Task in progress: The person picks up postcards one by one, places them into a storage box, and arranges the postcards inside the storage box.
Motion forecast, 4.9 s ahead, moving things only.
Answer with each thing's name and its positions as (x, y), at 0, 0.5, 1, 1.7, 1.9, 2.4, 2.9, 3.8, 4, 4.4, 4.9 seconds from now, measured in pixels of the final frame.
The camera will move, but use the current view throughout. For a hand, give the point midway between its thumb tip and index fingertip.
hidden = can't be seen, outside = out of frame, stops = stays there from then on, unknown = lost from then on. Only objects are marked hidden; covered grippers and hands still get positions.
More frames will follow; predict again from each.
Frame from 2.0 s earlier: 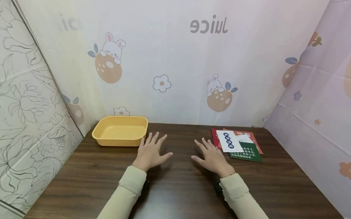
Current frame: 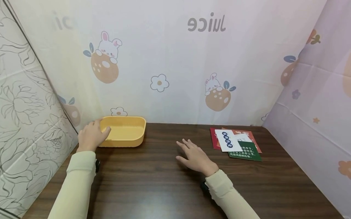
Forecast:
yellow plastic storage box: (118, 131) (118, 131) (119, 132) (121, 134) (122, 135) (125, 137) (129, 141) (141, 145) (144, 146) (152, 149) (162, 152)
left hand: (109, 123) (103, 123) (98, 127) (98, 128) (99, 128) (102, 130) (108, 133) (119, 140) (123, 141) (130, 144) (141, 145)

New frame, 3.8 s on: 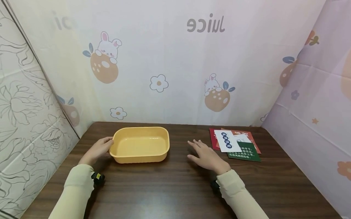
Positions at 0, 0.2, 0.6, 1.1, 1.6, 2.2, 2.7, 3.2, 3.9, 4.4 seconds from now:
yellow plastic storage box: (140, 145) (143, 146) (151, 149) (161, 152) (170, 154) (176, 156) (178, 157) stops
left hand: (118, 140) (122, 142) (130, 144) (140, 146) (149, 147) (154, 149) stops
right hand: (194, 150) (196, 150) (202, 149) (207, 146) (212, 145) (213, 146) (216, 145) (221, 145) (225, 140) (229, 139)

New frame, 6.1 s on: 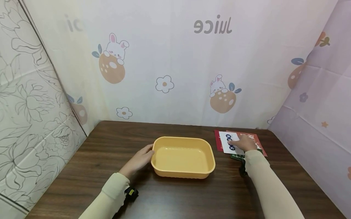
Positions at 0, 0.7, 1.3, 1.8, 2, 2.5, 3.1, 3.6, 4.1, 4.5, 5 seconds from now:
white postcard with blue circles: (231, 142) (231, 140) (231, 137) (229, 135) (228, 134) (224, 131) (216, 128) (205, 130) (198, 138) (193, 143) (188, 150)
right hand: (241, 142) (242, 137) (245, 130) (241, 125) (240, 125) (237, 122) (226, 117) (214, 119) (204, 128) (198, 133) (190, 140)

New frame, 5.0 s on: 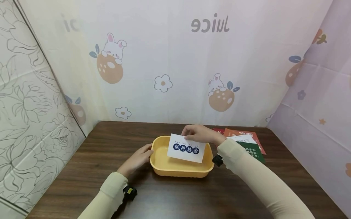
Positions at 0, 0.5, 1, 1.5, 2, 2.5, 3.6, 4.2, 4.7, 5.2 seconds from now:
white postcard with blue circles: (186, 148) (184, 154) (183, 158) (182, 159) stops
right hand: (189, 139) (186, 145) (185, 150) (184, 155) (185, 158) (186, 156) (206, 143) (229, 143) (241, 147) (245, 148)

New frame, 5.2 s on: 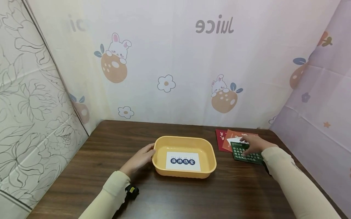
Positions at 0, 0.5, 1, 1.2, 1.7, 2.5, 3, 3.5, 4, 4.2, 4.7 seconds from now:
green postcard with white text: (248, 153) (248, 152) (250, 153) (250, 153) (247, 150) (233, 142) (220, 141) (205, 143) (195, 143) (191, 147) (186, 152)
right hand: (248, 149) (249, 150) (250, 145) (251, 143) (248, 138) (235, 129) (224, 129) (210, 131) (199, 131) (195, 134) (190, 141)

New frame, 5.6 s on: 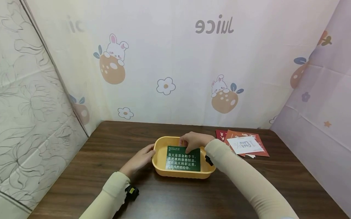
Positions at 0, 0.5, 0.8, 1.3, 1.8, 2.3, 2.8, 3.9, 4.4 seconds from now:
right hand: (188, 152) (188, 156) (187, 157) (188, 157) (191, 151) (201, 146) (212, 144) (250, 142) (256, 146)

